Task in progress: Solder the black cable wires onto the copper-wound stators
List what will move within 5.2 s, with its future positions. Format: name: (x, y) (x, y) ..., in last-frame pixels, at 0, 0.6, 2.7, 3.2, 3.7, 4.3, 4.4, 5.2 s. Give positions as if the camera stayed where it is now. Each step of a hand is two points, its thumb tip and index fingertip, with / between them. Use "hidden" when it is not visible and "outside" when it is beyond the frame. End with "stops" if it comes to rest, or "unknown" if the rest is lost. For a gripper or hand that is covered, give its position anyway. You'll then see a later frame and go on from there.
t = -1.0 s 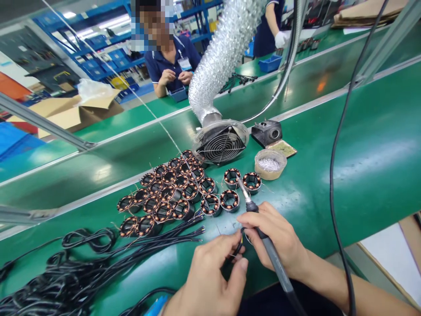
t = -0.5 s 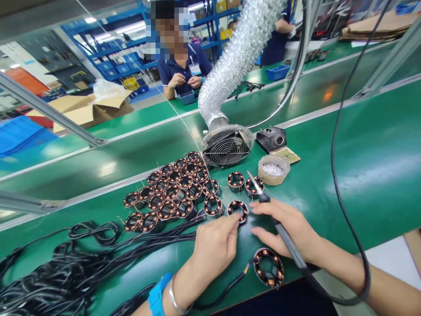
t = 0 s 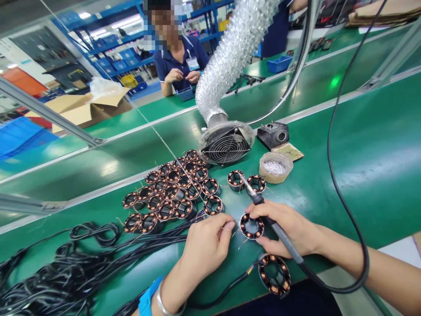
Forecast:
soldering iron: (274, 225) (274, 226) hidden hidden (272, 221) (266, 238) (265, 239) (263, 229)
copper-wound stator: (252, 226) (253, 225) hidden hidden (251, 229) (250, 236) (249, 236) (250, 227)
black cable: hidden hidden hidden hidden hidden (75, 291) (67, 293) (82, 277)
thin silver solder wire: (168, 147) (172, 138) (111, 129) (156, 147) (168, 157) (186, 173) (188, 148) (163, 126)
left hand: (230, 221)/(233, 225) (238, 226)/(235, 231) (79, 262)/(96, 261) (173, 235)/(178, 233) outside (208, 241)/(215, 243) (219, 236)/(226, 243) (229, 222)/(228, 236)

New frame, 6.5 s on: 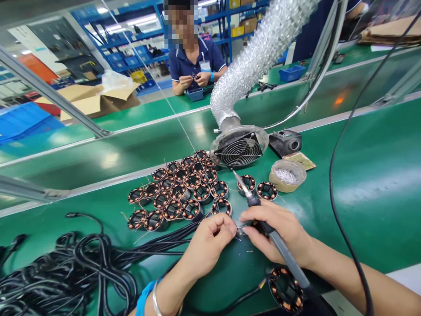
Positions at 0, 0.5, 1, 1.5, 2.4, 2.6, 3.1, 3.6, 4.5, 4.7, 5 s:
soldering iron: (274, 235) (263, 228) (290, 236) (317, 217) (308, 259) (313, 259) (310, 257) (313, 256) (297, 241) (278, 241) (276, 246)
black cable: (102, 263) (103, 262) (106, 264) (109, 260) (112, 257) stops
thin silver solder wire: (181, 125) (177, 133) (180, 135) (185, 135) (185, 140) (186, 140) (185, 141) (186, 142) (185, 142) (185, 142) (175, 145)
left hand: (238, 226)/(233, 238) (233, 223)/(231, 235) (234, 219)/(234, 230) (235, 220)/(236, 230) (236, 221)/(237, 232) (236, 220)/(237, 233) (236, 221)/(236, 233) (236, 221)/(236, 233) (236, 221)/(236, 234) (236, 222)/(234, 236) (240, 229)/(238, 244)
right hand: (250, 225)/(243, 220) (246, 220)/(237, 222) (265, 222)/(253, 208) (282, 214)/(276, 211) (279, 246)/(264, 239) (283, 247)/(267, 238) (281, 246)/(265, 238) (284, 245)/(268, 235) (274, 226)/(264, 213) (253, 224)/(245, 224) (253, 229)/(244, 234)

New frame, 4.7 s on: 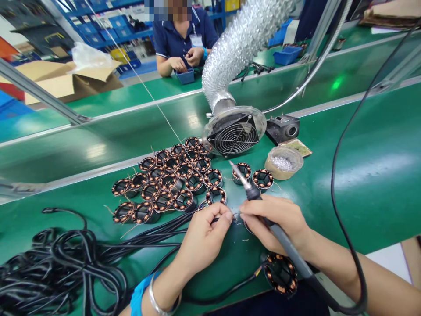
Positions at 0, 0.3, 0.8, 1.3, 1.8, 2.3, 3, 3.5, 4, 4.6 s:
soldering iron: (275, 230) (273, 235) (271, 229) (284, 232) (333, 238) (326, 250) (330, 276) (300, 245) (280, 243) (281, 240)
thin silver solder wire: (171, 126) (159, 128) (149, 127) (149, 125) (150, 126) (151, 129) (152, 129) (152, 129) (162, 128) (157, 128)
left hand: (231, 212)/(229, 226) (235, 219)/(232, 234) (236, 214)/(228, 229) (234, 213)/(230, 228) (234, 214)/(231, 228) (234, 214)/(231, 229) (234, 215)/(231, 230) (235, 214)/(232, 230) (238, 223)/(236, 236) (243, 220)/(232, 236)
right hand: (248, 213)/(240, 214) (248, 218)/(239, 224) (248, 221)/(236, 217) (260, 219)/(247, 214) (296, 229)/(283, 224) (291, 240)/(275, 233) (300, 258)/(281, 246) (268, 225)/(257, 219) (258, 228)/(244, 231) (255, 231)/(246, 226)

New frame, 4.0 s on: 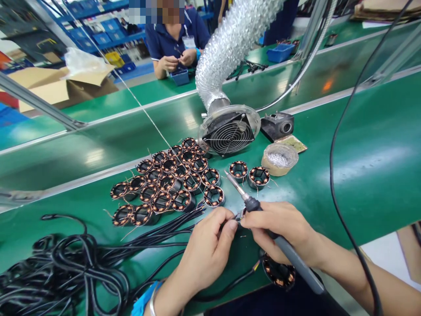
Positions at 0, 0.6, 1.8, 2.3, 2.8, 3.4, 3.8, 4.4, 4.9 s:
soldering iron: (276, 237) (276, 235) (332, 232) (328, 234) (329, 263) (334, 211) (307, 225) (320, 268) (323, 270)
thin silver solder wire: (157, 130) (151, 129) (151, 130) (151, 129) (151, 131) (150, 130) (149, 127) (152, 133) (153, 133)
right hand: (255, 224)/(241, 228) (252, 227)/(242, 223) (296, 226)/(286, 221) (293, 230)/(282, 226) (299, 253)/(282, 244) (304, 191)/(302, 177) (276, 206)/(270, 203) (301, 261)/(278, 249) (305, 259)/(281, 246)

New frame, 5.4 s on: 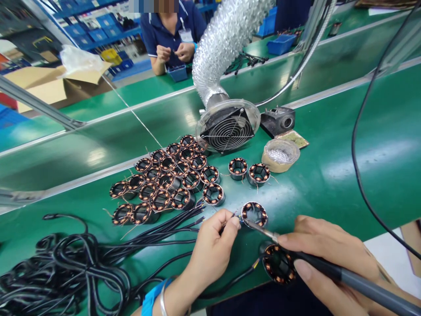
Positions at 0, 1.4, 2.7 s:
soldering iron: (326, 268) (294, 221) (275, 224)
black cable: (89, 262) (89, 263) (97, 255)
thin silver solder wire: (147, 130) (141, 123) (129, 110)
left hand: (237, 217)/(235, 233) (237, 216)/(236, 233) (238, 215)/(238, 221)
right hand: (304, 259)/(280, 246) (268, 210)/(262, 205) (255, 217)/(247, 214)

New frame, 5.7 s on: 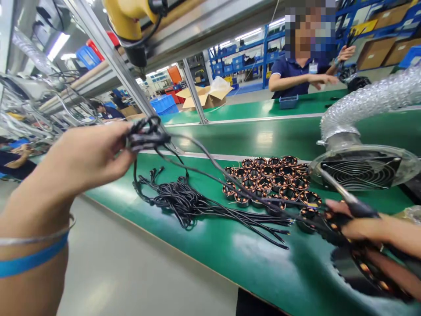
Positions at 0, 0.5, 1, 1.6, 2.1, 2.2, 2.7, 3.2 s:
soldering iron: hidden (267, 128) (270, 133) (327, 172) outside outside outside outside
copper-wound stator: hidden (266, 137) (269, 141) (275, 140) stops
copper-wound stator: hidden (268, 132) (271, 137) (279, 137) stops
copper-wound stator: hidden hidden hidden hidden (387, 232) (385, 230) (383, 245) (383, 275)
black cable: (146, 140) (216, 99) (221, 127) (219, 131) stops
black cable: (148, 130) (211, 99) (216, 128) (214, 132) stops
thin silver solder wire: hidden hidden hidden (278, 117) (336, 165) (341, 171) (333, 150) (297, 120)
left hand: (137, 145)/(143, 142) (214, 110)/(213, 95) (196, 148)/(198, 143) (232, 186)/(229, 186) (316, 215)/(315, 208) (339, 228)/(333, 222) (350, 238)/(342, 241) (361, 256)/(344, 262)

